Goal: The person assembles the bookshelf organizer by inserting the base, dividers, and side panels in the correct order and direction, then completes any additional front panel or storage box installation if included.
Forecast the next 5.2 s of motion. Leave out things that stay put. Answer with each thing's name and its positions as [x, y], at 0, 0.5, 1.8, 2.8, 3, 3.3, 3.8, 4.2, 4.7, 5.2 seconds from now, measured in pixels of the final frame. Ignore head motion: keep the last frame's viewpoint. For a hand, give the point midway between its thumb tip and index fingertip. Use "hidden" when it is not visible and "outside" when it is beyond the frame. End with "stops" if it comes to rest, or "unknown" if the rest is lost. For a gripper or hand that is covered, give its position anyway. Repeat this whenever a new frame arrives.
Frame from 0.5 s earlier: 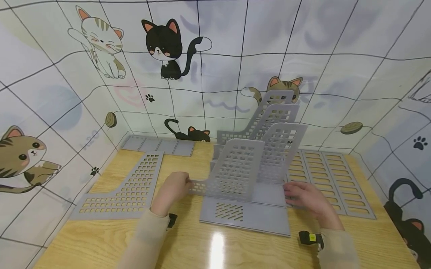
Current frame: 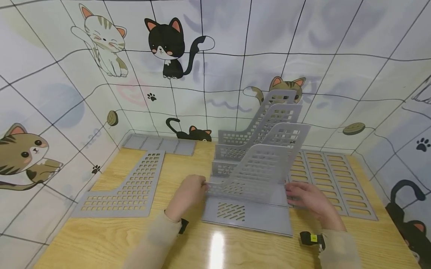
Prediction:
gray L-shaped lattice divider: [253, 177] [276, 182] [267, 186] stops
gray L-shaped lattice divider: [133, 191] [133, 191] [135, 193] [135, 193] [147, 185] [159, 173] [167, 174] [176, 189] [179, 193] [176, 194]
left hand: [207, 189] [227, 192] [141, 179] [136, 190] [147, 182] [158, 171] [168, 179] [179, 194] [177, 198] [173, 201]
right hand: [291, 187] [292, 187] [292, 188] [292, 189] [292, 189] [292, 190] [292, 196] [292, 196] [293, 195] [292, 204]

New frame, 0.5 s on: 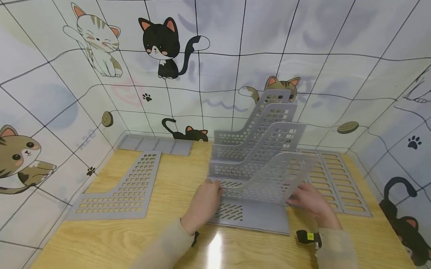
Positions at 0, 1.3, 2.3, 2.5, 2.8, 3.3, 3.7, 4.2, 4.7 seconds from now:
gray L-shaped lattice divider: [271, 182] [262, 186] stops
gray L-shaped lattice divider: [129, 192] [130, 194] [131, 194] [143, 186] [155, 174] [163, 175] [173, 190] [175, 194] [173, 195]
left hand: [223, 192] [137, 180] [132, 191] [143, 183] [154, 172] [165, 179] [175, 194] [174, 198] [170, 202]
right hand: [288, 185] [287, 187] [288, 188] [288, 188] [288, 189] [288, 195] [288, 195] [289, 193] [288, 203]

